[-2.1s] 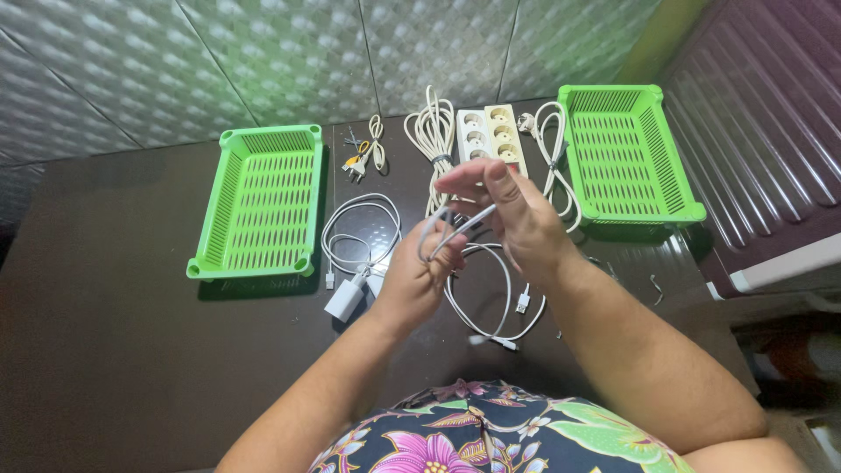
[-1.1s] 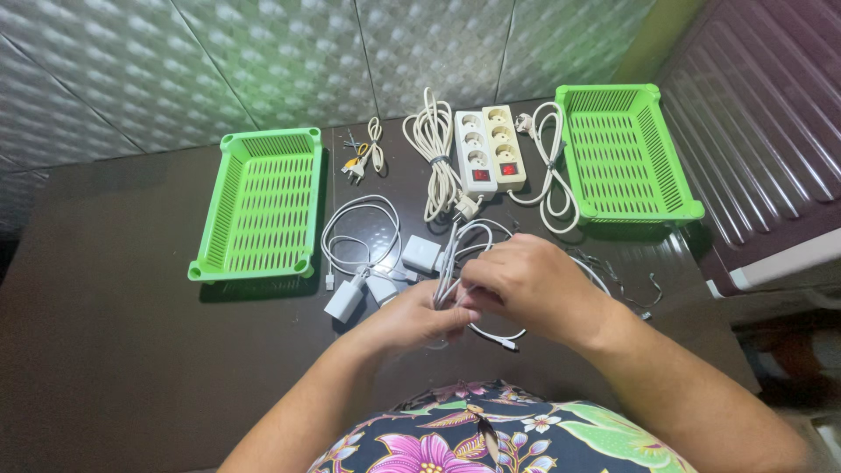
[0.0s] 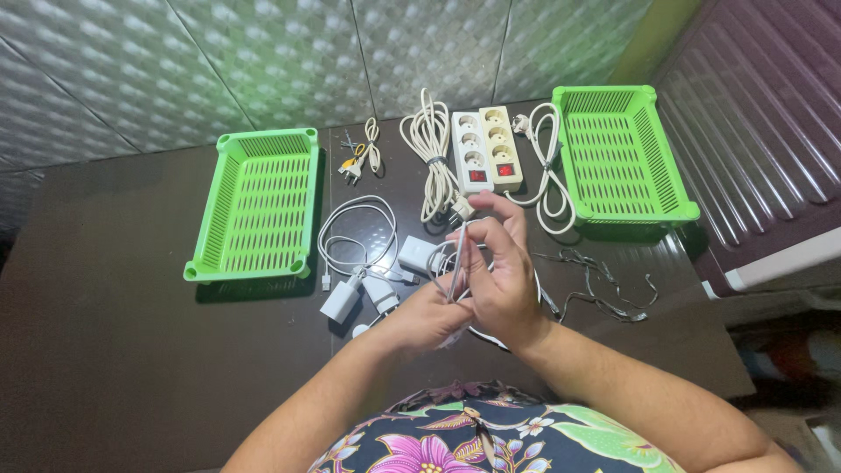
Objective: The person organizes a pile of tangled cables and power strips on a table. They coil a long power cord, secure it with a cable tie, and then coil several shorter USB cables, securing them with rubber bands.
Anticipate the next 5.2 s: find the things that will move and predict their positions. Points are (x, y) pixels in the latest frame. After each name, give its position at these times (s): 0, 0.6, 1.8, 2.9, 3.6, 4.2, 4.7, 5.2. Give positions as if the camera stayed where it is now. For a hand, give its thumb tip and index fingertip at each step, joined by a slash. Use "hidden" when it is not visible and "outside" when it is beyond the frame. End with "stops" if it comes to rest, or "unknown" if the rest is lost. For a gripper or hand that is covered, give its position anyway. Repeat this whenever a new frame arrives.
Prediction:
light grey USB cable: (459, 273) (474, 277) (414, 286) (432, 287) (425, 289) (430, 292) (422, 293) (421, 290)
left hand: (479, 308)/(491, 292) (494, 303)/(496, 304) (413, 293)/(418, 308) (430, 291)/(437, 306) (425, 294)/(431, 307) (430, 296)/(435, 310) (423, 297)/(428, 311) (421, 295)/(426, 308)
right hand: (467, 245)/(462, 244) (452, 254)/(467, 238) (595, 254)/(600, 253) (588, 216)/(585, 215) (589, 265)/(595, 264) (547, 265)/(550, 258) (557, 243)/(557, 242) (544, 302)/(553, 293)

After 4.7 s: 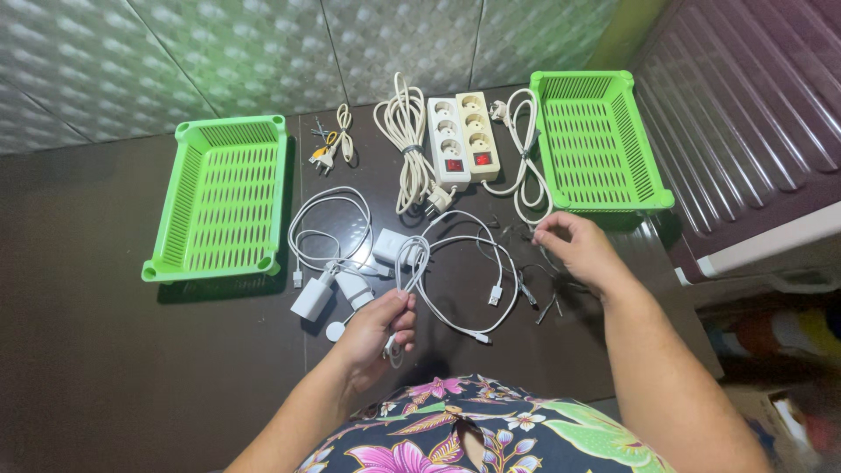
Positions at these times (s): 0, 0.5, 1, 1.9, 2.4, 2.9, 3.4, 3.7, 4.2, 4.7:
light grey USB cable: (403, 289) (403, 286) (406, 288) (413, 278) (431, 265) (425, 271) (463, 313) (477, 320) (418, 257) (422, 266)
grey cable tie strip: (516, 276) (520, 274) (544, 234) (446, 285) (424, 276) (432, 285) (441, 317) (445, 297) (413, 273) (423, 278)
left hand: (405, 294)/(410, 307) (403, 291)/(408, 305) (405, 291)/(411, 305) (403, 269)/(429, 286) (420, 275)/(447, 283) (404, 272)/(439, 278) (437, 299)/(446, 332) (454, 322)/(442, 338) (400, 263)/(417, 285) (405, 271)/(426, 276)
right hand: (540, 233)/(540, 232) (528, 293)/(537, 284) (569, 227)/(569, 214) (488, 301)/(468, 284) (449, 298)/(453, 283) (459, 289)/(458, 288) (470, 294)/(470, 300) (481, 284)/(477, 277) (428, 288)/(430, 282) (451, 290)/(455, 287)

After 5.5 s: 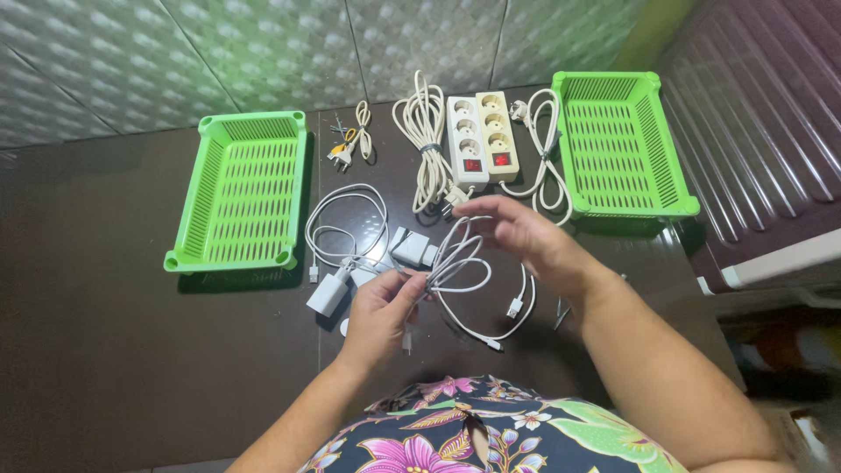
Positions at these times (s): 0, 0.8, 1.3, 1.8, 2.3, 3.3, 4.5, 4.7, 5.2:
light grey USB cable: (444, 273) (447, 291) (443, 277) (423, 265) (428, 257) (438, 265) (463, 278) (426, 298) (395, 258)
grey cable tie strip: (428, 282) (427, 271) (426, 273) (411, 270) (444, 275) (428, 283) (573, 288) (569, 294) (561, 308)
left hand: (422, 279)/(431, 287) (434, 294)/(446, 291) (423, 284)/(435, 288) (419, 277)/(427, 270) (402, 268)/(419, 264) (448, 296)/(445, 279) (420, 274)/(439, 258) (358, 241)/(384, 241) (141, 211)/(188, 218)
right hand: (494, 230)/(466, 211) (486, 269)/(465, 241) (469, 246)/(455, 216) (434, 279)/(425, 275) (456, 280)/(460, 273) (443, 315)/(450, 283) (474, 263)/(469, 266) (509, 255)/(498, 246) (552, 249)/(572, 196)

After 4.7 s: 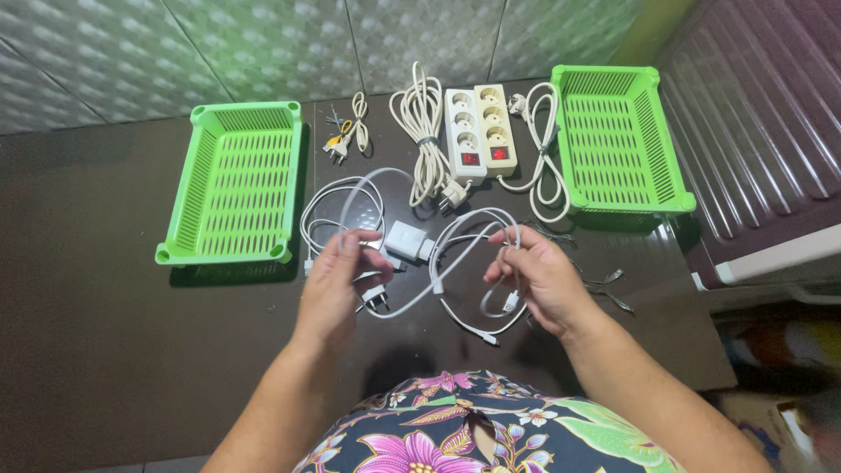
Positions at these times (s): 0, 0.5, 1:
light grey USB cable: (420, 294) (390, 254) (346, 245)
left hand: (352, 236)/(378, 237) (128, 204)/(177, 211) outside
right hand: (503, 251)/(493, 243) (546, 245)/(566, 193) (567, 224)/(567, 201)

